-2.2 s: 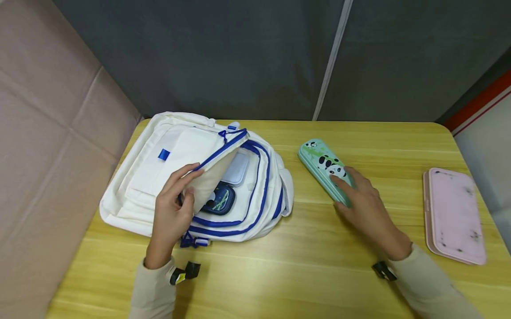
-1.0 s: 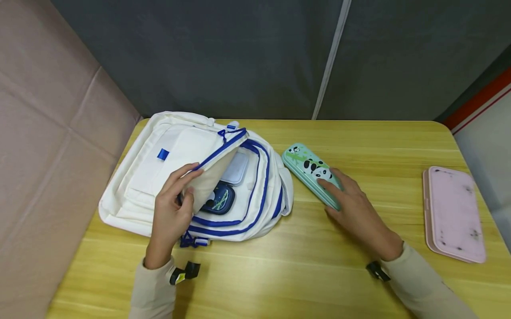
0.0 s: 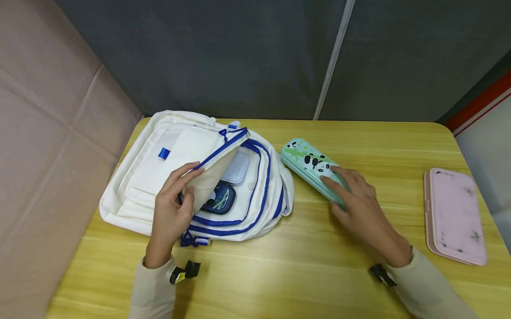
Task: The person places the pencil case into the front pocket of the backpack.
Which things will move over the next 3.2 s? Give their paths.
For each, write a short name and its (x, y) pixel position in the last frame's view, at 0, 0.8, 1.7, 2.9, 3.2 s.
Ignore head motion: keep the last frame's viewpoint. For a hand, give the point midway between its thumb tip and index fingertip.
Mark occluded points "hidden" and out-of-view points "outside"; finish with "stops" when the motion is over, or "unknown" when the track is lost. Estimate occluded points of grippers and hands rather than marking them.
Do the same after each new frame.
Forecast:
mint green panda pencil case: (315, 170) (290, 178) (254, 196) (236, 194) (232, 194)
right hand: (328, 191) (305, 199) (275, 218) (258, 213) (252, 211)

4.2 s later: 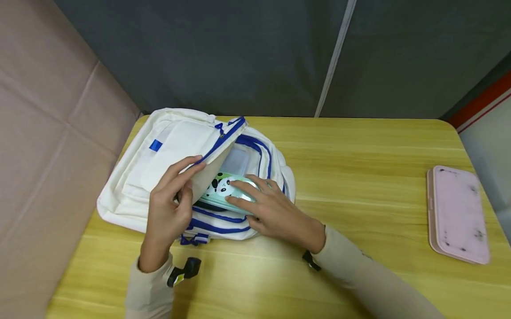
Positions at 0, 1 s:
right hand: (236, 208) (251, 208)

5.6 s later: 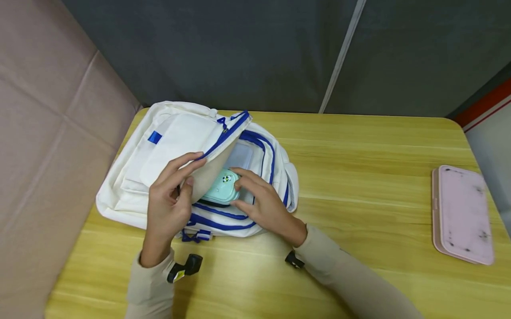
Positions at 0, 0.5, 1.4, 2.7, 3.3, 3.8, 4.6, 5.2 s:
right hand: (233, 199) (229, 198) (224, 196) (271, 186) (332, 184) (371, 188) (443, 204) (450, 211)

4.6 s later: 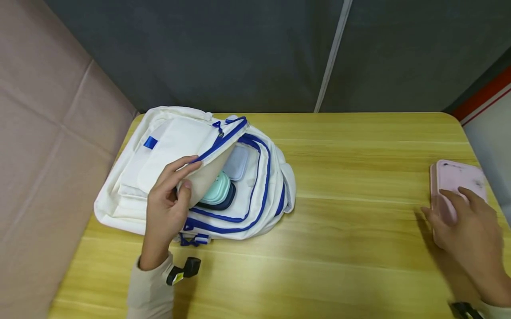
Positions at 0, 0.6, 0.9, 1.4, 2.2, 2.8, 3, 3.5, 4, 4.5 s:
pink pencil case: (461, 208) (462, 207) (462, 207) (458, 204) (415, 185) (365, 173) (350, 170) (315, 170) (294, 168) (272, 168)
right hand: (441, 199) (449, 207) (451, 210) (453, 208) (412, 200) (366, 192) (351, 190) (320, 190) (299, 189) (281, 190)

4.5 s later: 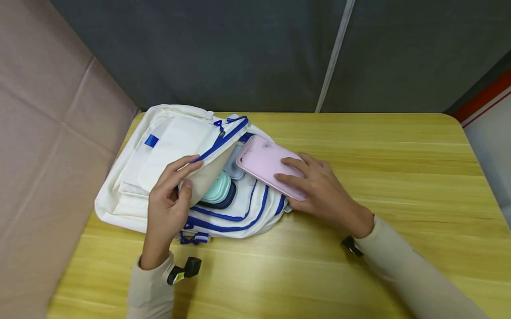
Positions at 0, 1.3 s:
pink pencil case: (273, 167) (254, 165)
right hand: (281, 190) (256, 183)

